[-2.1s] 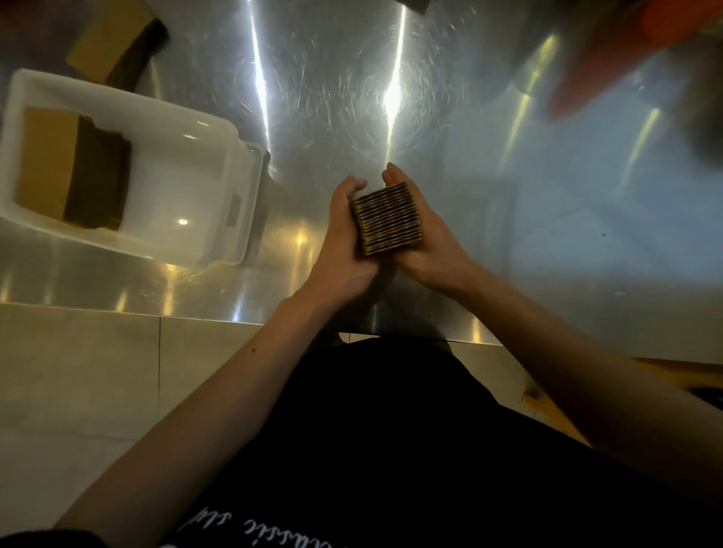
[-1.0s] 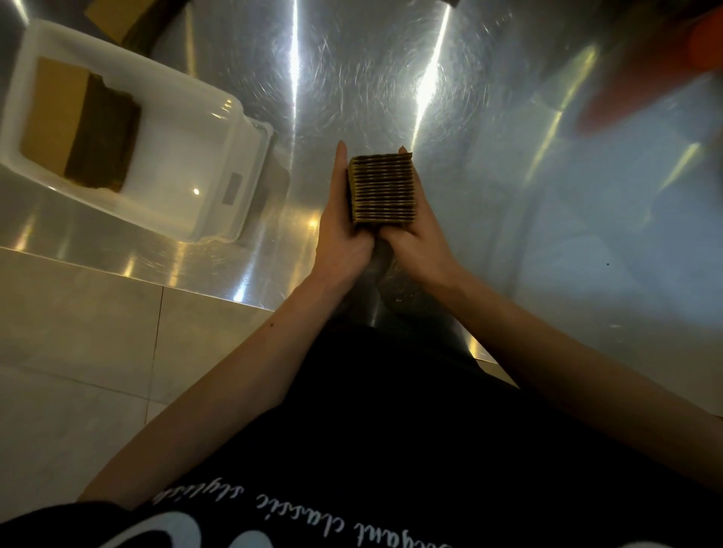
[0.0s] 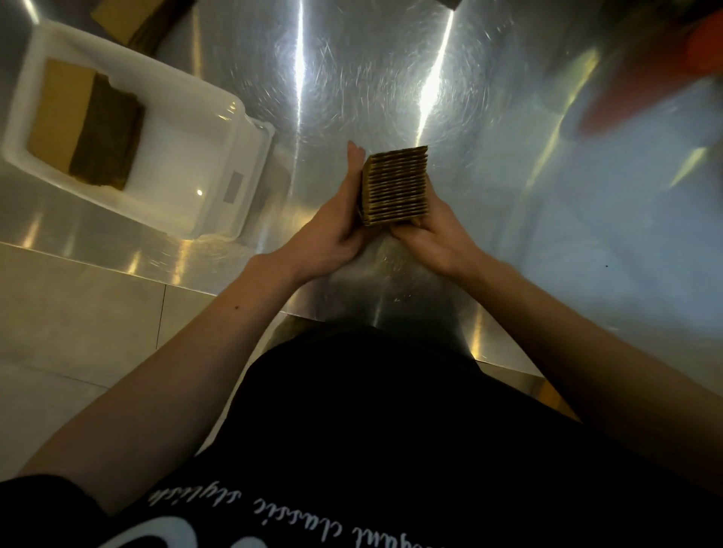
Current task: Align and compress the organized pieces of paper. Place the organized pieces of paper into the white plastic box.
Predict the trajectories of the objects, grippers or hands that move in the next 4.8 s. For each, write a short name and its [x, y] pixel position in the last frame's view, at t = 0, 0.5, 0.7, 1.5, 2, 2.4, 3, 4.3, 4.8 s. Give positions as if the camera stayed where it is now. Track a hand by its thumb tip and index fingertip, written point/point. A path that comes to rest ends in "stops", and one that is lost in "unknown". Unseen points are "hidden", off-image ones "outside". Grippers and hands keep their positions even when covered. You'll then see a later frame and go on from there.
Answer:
stack of brown corrugated paper sleeves: [394, 186] [396, 176] [396, 182] [394, 187] [394, 189] [394, 183] [394, 187] [303, 105] [84, 32]
left hand: [380, 216]/[346, 135] [381, 212]/[353, 150] [384, 216]/[356, 152] [387, 217]/[356, 156] [389, 220]/[357, 164] [389, 217]/[358, 159] [389, 221]/[356, 160] [276, 122]/[276, 75] [32, 10]/[91, 36]
right hand: [385, 218]/[395, 169] [396, 212]/[410, 164] [393, 213]/[407, 166] [393, 215]/[404, 170] [393, 214]/[406, 171] [389, 212]/[403, 167] [391, 214]/[405, 168] [298, 120]/[320, 69] [50, 6]/[127, 26]

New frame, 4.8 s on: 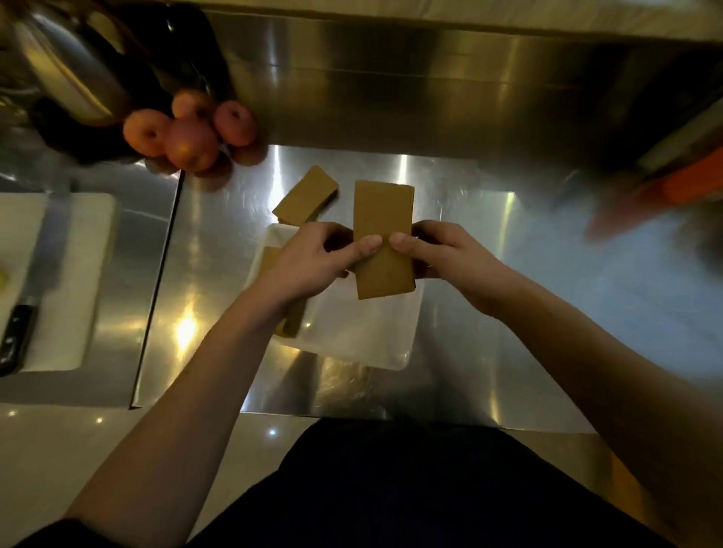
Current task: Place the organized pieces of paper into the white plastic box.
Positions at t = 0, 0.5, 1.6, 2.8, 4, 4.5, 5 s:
stack of brown corrugated paper sleeves: [384, 238] [343, 214] [310, 181] [305, 185] [315, 174] [314, 168] [319, 171]
smaller stack of brown paper sleeves: [306, 197] [306, 197] [306, 197] [296, 226] hidden hidden hidden
left hand: [381, 234]/[367, 237] [344, 206]/[332, 220] [304, 174]/[304, 186] [300, 185]/[297, 191] [310, 206]/[287, 149] [315, 197]/[281, 141] [317, 196]/[282, 143]
right hand: [392, 230]/[391, 229] [349, 207]/[353, 220] [305, 180]/[325, 194] [303, 189]/[313, 199] [301, 201]/[313, 164] [300, 195]/[316, 156] [313, 200]/[325, 159]

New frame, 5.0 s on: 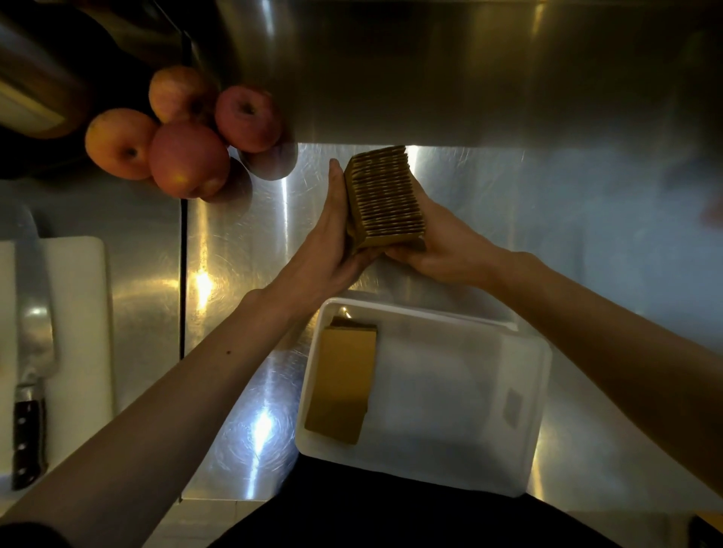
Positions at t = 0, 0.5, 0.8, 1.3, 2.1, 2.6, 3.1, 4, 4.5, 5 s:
stack of brown corrugated paper sleeves: [384, 199] [382, 192] [383, 192] [387, 190] [387, 192] [415, 161] [469, 246] [485, 442] [490, 419] [493, 405]
left hand: [384, 239]/[327, 160] [382, 231]/[334, 158] [382, 232]/[337, 160] [385, 230]/[338, 161] [383, 230]/[359, 171] [404, 209]/[387, 134] [457, 313]/[435, 198] [497, 475]/[460, 415] [496, 427]/[464, 403] [499, 415]/[470, 399]
right hand: [378, 243]/[387, 172] [377, 230]/[384, 169] [383, 233]/[393, 173] [381, 233]/[391, 173] [379, 232]/[389, 168] [404, 210]/[420, 141] [461, 293]/[477, 213] [497, 466]/[492, 424] [508, 444]/[510, 411] [509, 426]/[527, 394]

